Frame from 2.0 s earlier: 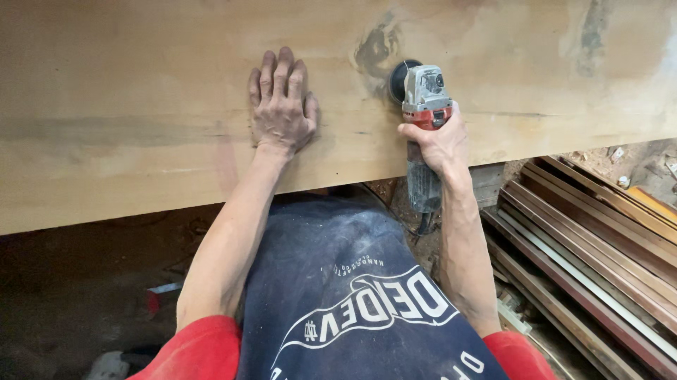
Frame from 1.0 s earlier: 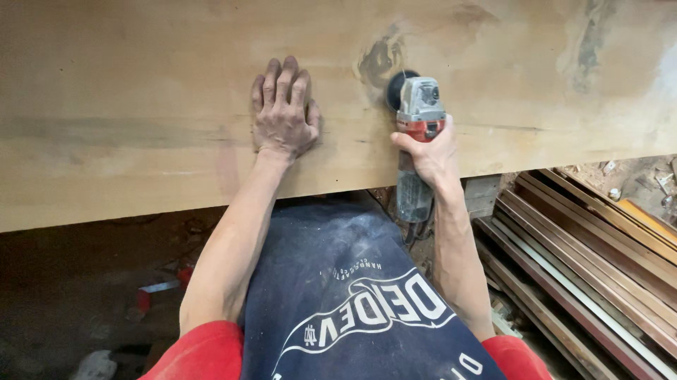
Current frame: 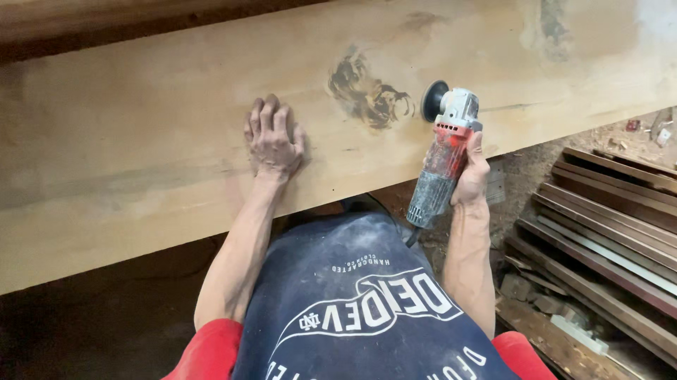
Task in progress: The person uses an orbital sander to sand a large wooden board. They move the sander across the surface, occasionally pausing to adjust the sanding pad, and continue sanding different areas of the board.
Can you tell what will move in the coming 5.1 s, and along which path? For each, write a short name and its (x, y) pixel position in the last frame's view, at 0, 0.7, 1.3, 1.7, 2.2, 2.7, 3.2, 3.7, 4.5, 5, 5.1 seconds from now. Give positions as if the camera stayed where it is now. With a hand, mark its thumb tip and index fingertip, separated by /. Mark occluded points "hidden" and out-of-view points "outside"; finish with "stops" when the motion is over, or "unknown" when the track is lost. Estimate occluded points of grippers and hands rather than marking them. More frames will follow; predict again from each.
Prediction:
red and gray angle grinder sander: (445, 153) (323, 133) (320, 125) (320, 111) (315, 120) (308, 123) (314, 120) (322, 120) (318, 119) (317, 126) (315, 126)
worn round sanding disc: hidden hidden (275, 85) (313, 65) (320, 73) (311, 78) stops
left hand: (298, 129)/(286, 107) (362, 188)/(336, 159) (352, 179)/(286, 149) (344, 171)/(304, 139) (338, 162)/(294, 143) (338, 166)/(294, 149) (342, 173)/(295, 144) (344, 169)/(302, 141) (317, 117)/(290, 102) (311, 106)/(289, 94) (310, 105)/(288, 93)
right hand: (479, 135)/(444, 127) (334, 117)/(314, 121) (322, 136)/(302, 115) (330, 144)/(319, 124) (338, 159)/(337, 143) (334, 161)/(335, 144) (341, 153)/(338, 141) (349, 145)/(344, 146) (346, 139)/(344, 143) (341, 143)/(339, 148) (341, 145)/(339, 149)

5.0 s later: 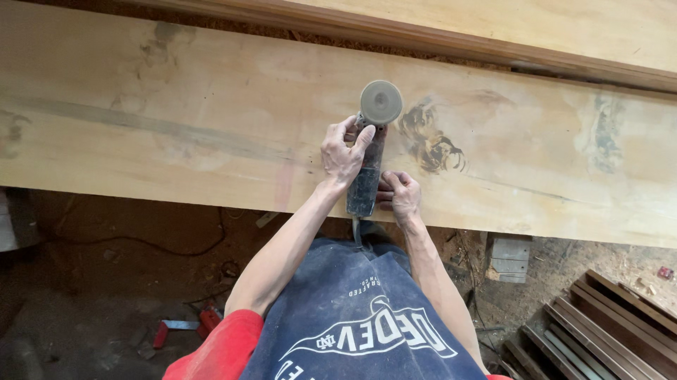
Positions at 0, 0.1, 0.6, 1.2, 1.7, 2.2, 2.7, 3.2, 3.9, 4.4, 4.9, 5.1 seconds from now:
worn round sanding disc: (381, 102) (381, 102) (381, 102) (374, 103) (375, 102) (370, 107) (375, 110) (368, 107) (375, 101) (379, 103) (384, 145) (379, 147)
left hand: (372, 129)/(356, 116) (372, 128)/(356, 115) (383, 134)/(354, 107) (381, 143)/(355, 108) (378, 141)/(351, 103) (384, 143)/(352, 106) (380, 145)/(353, 105) (381, 144)/(352, 107) (374, 152)/(334, 120) (363, 97)/(362, 84) (383, 169)/(384, 166) (374, 173)/(376, 170)
right hand: (387, 171)/(383, 176) (386, 173)/(383, 177) (386, 177)/(383, 178) (392, 93)/(398, 86) (392, 95)/(398, 95) (378, 107)/(382, 110) (423, 112)/(422, 102) (373, 93)/(381, 98) (486, 219)/(492, 210) (384, 177)/(379, 172) (396, 176)/(388, 177) (411, 178)/(407, 177)

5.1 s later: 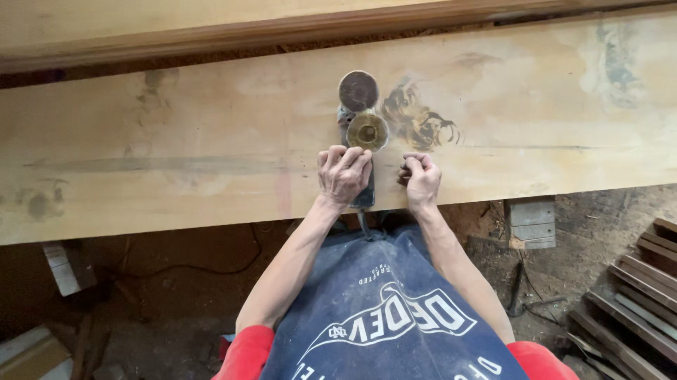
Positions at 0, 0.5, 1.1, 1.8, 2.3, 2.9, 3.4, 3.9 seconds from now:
red and gray angle grinder sander: (354, 140) (354, 140) (356, 140) (355, 132) (385, 139) (483, 164) (462, 170) (433, 164)
left hand: (367, 159)/(369, 155) (367, 156)/(367, 151) (380, 174)/(325, 153) (377, 171)/(330, 145) (392, 191)/(383, 159) (459, 228)/(454, 187) (459, 233)/(442, 195) (440, 227)/(428, 198)
right hand: (411, 157)/(407, 156) (374, 107)/(380, 109) (367, 116)/(373, 123) (374, 88)/(362, 80) (415, 155)/(397, 149) (527, 177)/(479, 149) (493, 168)/(465, 149) (457, 162)/(433, 154)

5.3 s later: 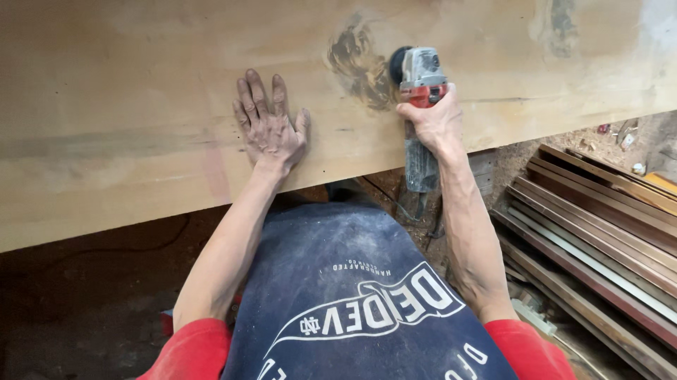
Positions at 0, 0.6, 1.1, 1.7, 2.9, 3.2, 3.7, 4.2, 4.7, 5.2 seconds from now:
red and gray angle grinder sander: (422, 116) (430, 100) (429, 122) (423, 129) (405, 113) (420, 93) (403, 76) (380, 79) (384, 74) (386, 102)
left hand: (306, 113)/(274, 72) (308, 111)/(275, 70) (308, 113)/(275, 72) (309, 112)/(276, 73) (311, 117)/(279, 76) (311, 117)/(281, 76) (310, 117)/(279, 77) (312, 118)/(281, 78) (315, 119)/(284, 78) (317, 119)/(287, 80)
right hand: (398, 106)/(432, 89) (403, 94)/(428, 79) (406, 116)/(434, 106) (395, 120)/(430, 105) (381, 109)/(418, 88) (401, 79)/(444, 58) (374, 71)/(407, 51) (356, 74)/(391, 50) (352, 72)/(378, 50) (360, 100)/(394, 76)

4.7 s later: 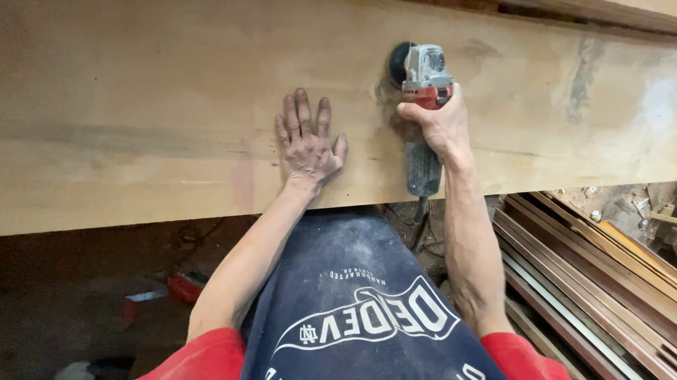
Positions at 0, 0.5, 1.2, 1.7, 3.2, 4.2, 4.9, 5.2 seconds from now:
red and gray angle grinder sander: (424, 116) (418, 140) (409, 134) (427, 160) (462, 164) (449, 172) (404, 167) (419, 156)
right hand: (396, 109)/(420, 90) (395, 134)/(429, 116) (383, 127)/(419, 107) (404, 153)/(438, 137) (447, 148)/(477, 146) (428, 160)/(459, 155) (389, 160)/(423, 138) (399, 151)/(434, 134)

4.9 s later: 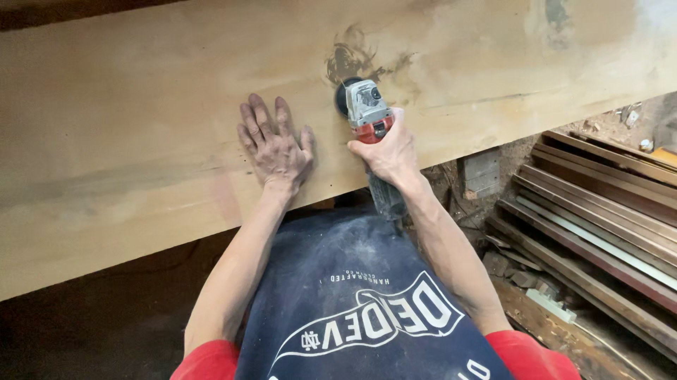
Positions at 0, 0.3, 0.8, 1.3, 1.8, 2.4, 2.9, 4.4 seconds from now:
red and gray angle grinder sander: (376, 145) (390, 130) (422, 112) (383, 128) (407, 134) (399, 104) (450, 70) (364, 147)
left hand: (307, 131)/(278, 98) (303, 132)/(277, 100) (305, 133)/(280, 101) (305, 134)/(280, 100) (305, 134)/(280, 102) (307, 134)/(280, 102) (311, 138)/(284, 102) (291, 126)/(265, 99)
right hand: (357, 142)/(390, 111) (367, 130)/(401, 104) (397, 105)/(420, 95) (361, 125)/(397, 95) (386, 122)/(421, 104) (375, 94)/(407, 77) (428, 51)/(445, 43) (349, 149)/(381, 118)

